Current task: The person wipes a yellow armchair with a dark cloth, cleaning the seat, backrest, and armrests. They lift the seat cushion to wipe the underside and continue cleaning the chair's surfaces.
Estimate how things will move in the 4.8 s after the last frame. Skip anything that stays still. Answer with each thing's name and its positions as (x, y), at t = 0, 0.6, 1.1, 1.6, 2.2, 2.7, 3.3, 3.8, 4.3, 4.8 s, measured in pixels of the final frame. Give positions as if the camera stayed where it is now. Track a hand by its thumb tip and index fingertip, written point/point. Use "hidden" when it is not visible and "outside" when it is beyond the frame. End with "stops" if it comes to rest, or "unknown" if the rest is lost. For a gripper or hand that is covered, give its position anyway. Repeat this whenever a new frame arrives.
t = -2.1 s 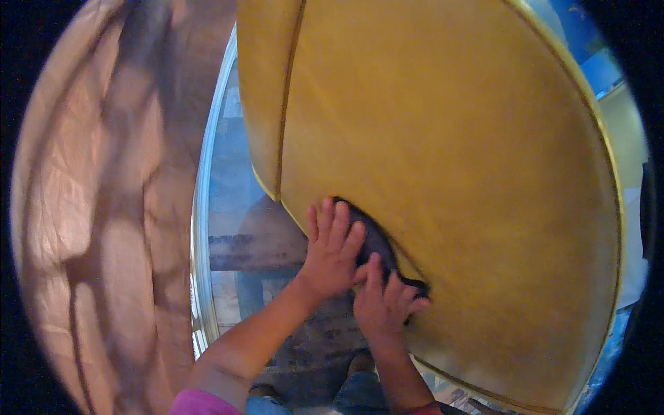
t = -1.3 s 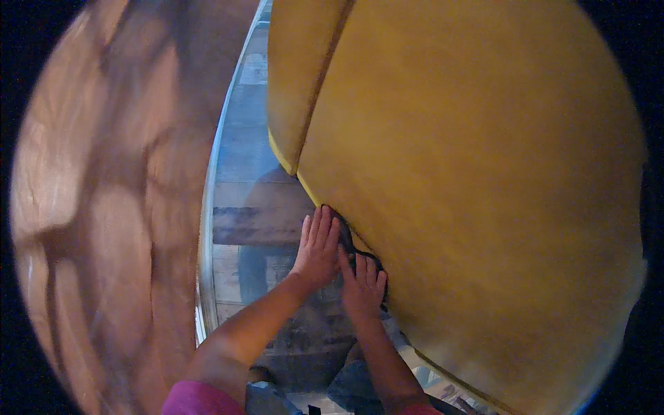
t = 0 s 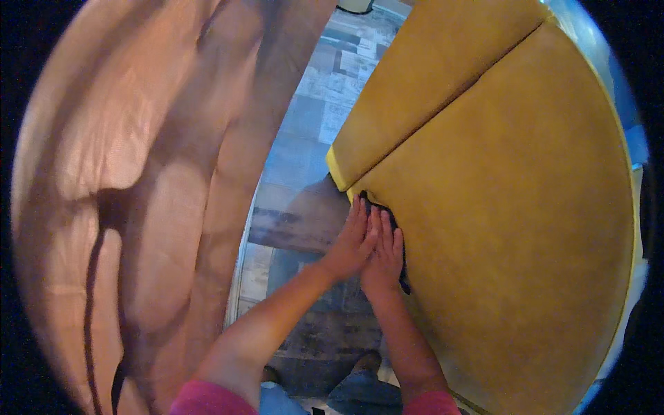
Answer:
dark grey cloth with yellow underside: (380, 228) (484, 177) (477, 35) (436, 64) (395, 138) (351, 165) (341, 179) (335, 183) (338, 188) (352, 209)
left hand: (377, 232)/(360, 200) (489, 219)/(459, 131) (445, 33)/outside (412, 73)/(389, 16) (387, 154)/(364, 84) (370, 176)/(337, 126) (341, 173)/(325, 156) (327, 166)/(324, 167) (341, 191)/(336, 188) (352, 214)/(354, 213)
right hand: (360, 241)/(371, 214) (464, 216)/(486, 162) (446, 48)/(456, 10) (378, 117)/(404, 68) (346, 198)/(378, 159) (341, 226)/(358, 193) (314, 227)/(334, 188) (314, 228)/(322, 196) (331, 229)/(334, 200) (337, 254)/(343, 229)

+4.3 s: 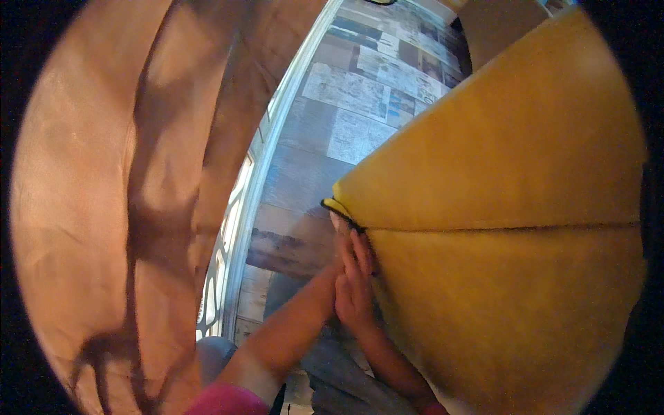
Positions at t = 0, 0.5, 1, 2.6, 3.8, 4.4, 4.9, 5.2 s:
dark grey cloth with yellow underside: (348, 219) (361, 242) (364, 235) (583, 305) outside outside outside outside
left hand: (350, 218)/(345, 210) (360, 242)/(362, 236) (356, 237)/(358, 229) outside/(531, 399) outside outside outside outside
right hand: (338, 277)/(343, 243) (342, 299)/(351, 273) (342, 290)/(380, 246) (534, 392)/(584, 287) outside outside outside outside/(519, 404)

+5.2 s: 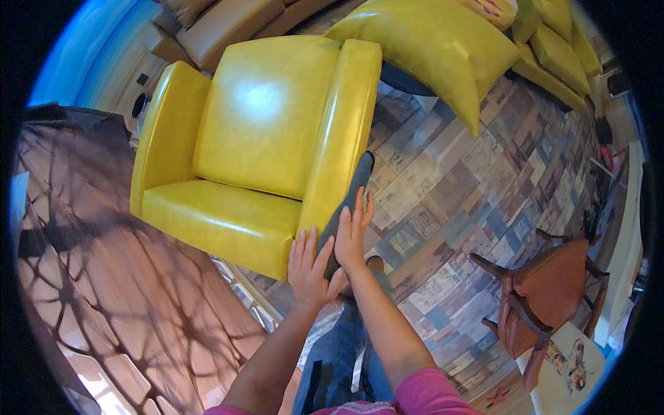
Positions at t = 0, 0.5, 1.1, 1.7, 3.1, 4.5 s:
dark grey cloth with yellow underside: (347, 213) (330, 189) (336, 230) (325, 246) (323, 231) hidden
left hand: (342, 266)/(330, 239) (334, 273)/(328, 257) (342, 288)/(332, 287) (351, 269)/(340, 264) (368, 248)/(348, 243) (365, 222)/(349, 206)
right hand: (345, 211)/(362, 191) (329, 214)/(342, 185) (333, 266)/(329, 237) (330, 270)/(321, 246) (326, 253)/(320, 241) unknown

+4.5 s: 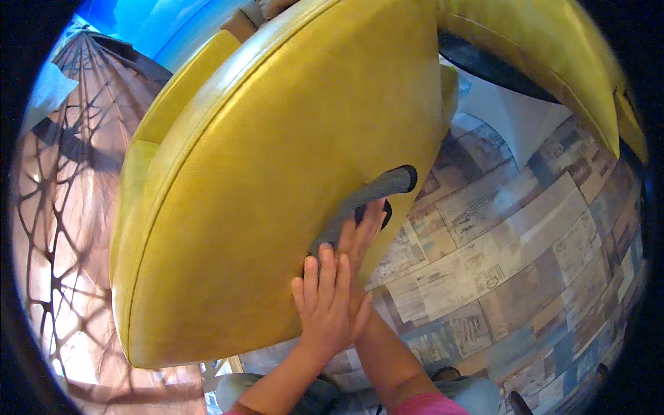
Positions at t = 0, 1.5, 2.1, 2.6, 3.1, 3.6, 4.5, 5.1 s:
dark grey cloth with yellow underside: hidden (332, 82) (312, 52) (366, 64) (381, 126) (403, 174) (388, 230) (380, 184)
left hand: (366, 298)/(340, 258) (403, 231)/(338, 166) (384, 229)/(328, 181) (405, 217)/(369, 170) (408, 225)/(379, 177) (405, 237)/(384, 197) (375, 238)/(376, 206) (368, 260)/(365, 234)

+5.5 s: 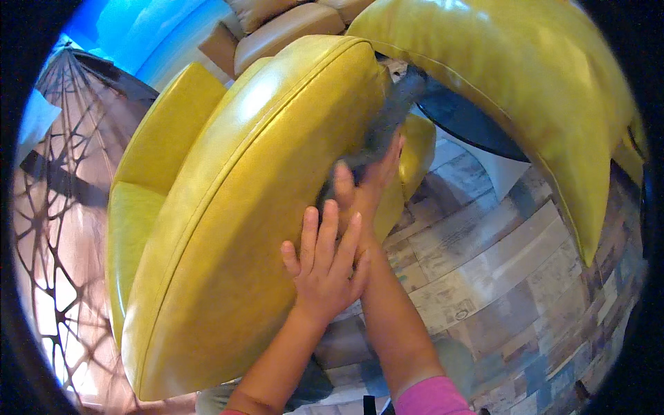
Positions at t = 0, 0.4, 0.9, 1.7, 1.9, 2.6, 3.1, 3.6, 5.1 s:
dark grey cloth with yellow underside: (376, 140) (375, 128) (381, 225) (339, 122) (350, 129) (306, 283) (295, 370) (330, 332) (315, 139)
yellow leather armchair: (244, 213) (244, 213) (244, 213) (244, 213) (242, 200) (249, 227) (249, 250) (257, 260) (257, 260)
left hand: (362, 251)/(350, 216) (366, 249)/(352, 217) (368, 238)/(364, 212) (284, 283)/(217, 177) (271, 290)/(231, 189) (221, 379)/(207, 335) outside/(202, 377) (309, 410)/(295, 335) (335, 161)/(302, 167)
right hand: (332, 163)/(375, 131) (337, 170)/(379, 125) (371, 223)/(391, 210) (308, 92)/(349, 52) (320, 97)/(367, 67) (285, 264)/(356, 209) (285, 354)/(322, 330) (323, 306)/(346, 302) (320, 170)/(307, 151)

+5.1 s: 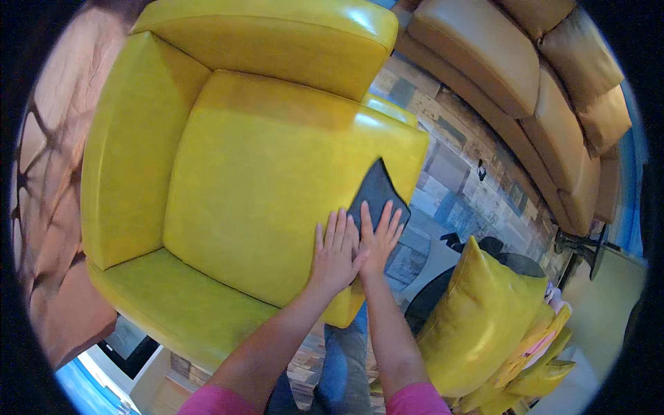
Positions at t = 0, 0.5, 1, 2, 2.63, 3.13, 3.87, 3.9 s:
dark grey cloth with yellow underside: (378, 202) (393, 142) (353, 181) (324, 210) (315, 283) (258, 258) (206, 221) (206, 215)
left hand: (366, 252)/(349, 218) (392, 174)/(364, 145) (360, 217)/(341, 185) (339, 243)/(308, 217) (332, 298)/(301, 296) (285, 244)/(258, 260) (206, 208)/(192, 219) (206, 204)/(193, 212)
right hand: (354, 226)/(364, 204) (375, 151)/(388, 123) (343, 210)/(342, 180) (325, 238)/(316, 213) (319, 301)/(304, 287) (267, 276)/(245, 265) (213, 235)/(197, 218) (212, 229)/(196, 212)

